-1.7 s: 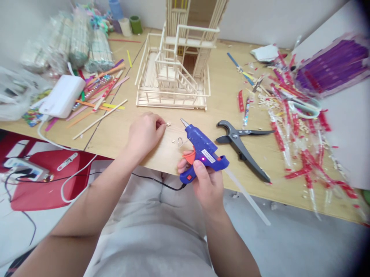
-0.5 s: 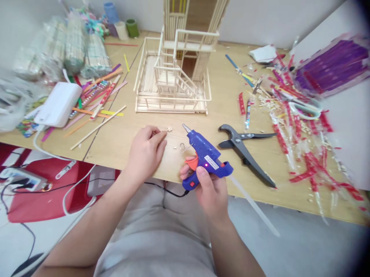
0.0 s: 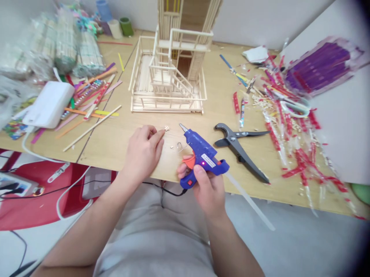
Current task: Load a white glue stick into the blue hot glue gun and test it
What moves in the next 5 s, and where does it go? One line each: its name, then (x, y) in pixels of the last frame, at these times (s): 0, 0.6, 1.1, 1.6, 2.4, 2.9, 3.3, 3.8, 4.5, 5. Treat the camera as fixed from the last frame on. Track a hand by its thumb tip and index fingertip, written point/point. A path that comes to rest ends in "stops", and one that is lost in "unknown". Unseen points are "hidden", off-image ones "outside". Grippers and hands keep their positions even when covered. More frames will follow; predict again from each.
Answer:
blue hot glue gun: (202, 153) (199, 150) (207, 154) (232, 145) (217, 150) (219, 150) (216, 148) (231, 146) (195, 127) (185, 128)
left hand: (162, 139)/(164, 131) (161, 139)/(163, 130) (146, 140)/(150, 140) (141, 143)/(141, 146) (135, 141)/(130, 153) (132, 140)/(128, 152) (131, 140)/(129, 151) (137, 142)/(131, 154) (142, 145)/(132, 155) (142, 145)/(133, 155)
right hand: (194, 162)/(184, 159) (193, 160)/(183, 156) (200, 162)/(190, 155) (228, 151)/(212, 151) (214, 155)/(198, 156) (217, 155)/(199, 155) (211, 154)/(195, 154) (229, 147)/(210, 150) (191, 125)/(191, 153) (180, 129)/(187, 153)

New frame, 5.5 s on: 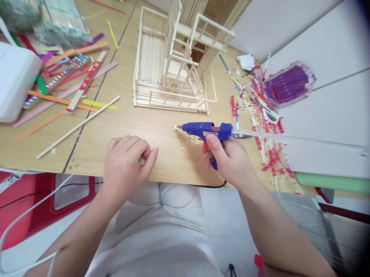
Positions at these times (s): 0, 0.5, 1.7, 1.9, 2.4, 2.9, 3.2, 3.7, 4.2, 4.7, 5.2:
blue hot glue gun: (208, 132) (204, 132) (207, 132) (209, 129) (205, 130) (214, 129) (214, 134) (210, 125) (236, 117) (258, 184) (269, 189)
left hand: (155, 150)/(146, 161) (155, 149)/(145, 160) (156, 150)/(145, 161) (155, 150)/(145, 161) (155, 150)/(145, 161) (155, 151)/(145, 161) (154, 150)/(145, 160) (154, 150)/(145, 161) (152, 150)/(144, 162) (143, 149)/(133, 166) (145, 148)/(135, 166)
right hand: (207, 134)/(205, 158) (202, 134)/(204, 158) (205, 135)/(203, 156) (207, 134)/(205, 153) (203, 131)/(204, 154) (214, 132)/(208, 151) (214, 138)/(208, 157) (210, 124)/(203, 147) (226, 127)/(216, 145) (275, 183)/(216, 181) (295, 196)/(234, 184)

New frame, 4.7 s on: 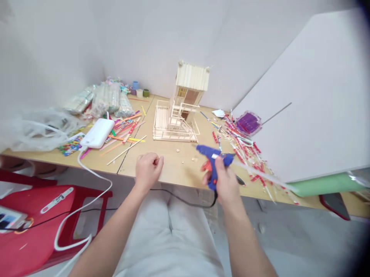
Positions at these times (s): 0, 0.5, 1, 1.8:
blue hot glue gun: (214, 159) (226, 167) (230, 168) (195, 164)
left hand: (161, 158)/(156, 167) (162, 157)/(157, 167) (163, 157)/(157, 168) (203, 183)/(199, 186)
right hand: (214, 153)/(200, 167) (231, 163)/(213, 171) (240, 167)/(216, 170) (202, 166)/(181, 169)

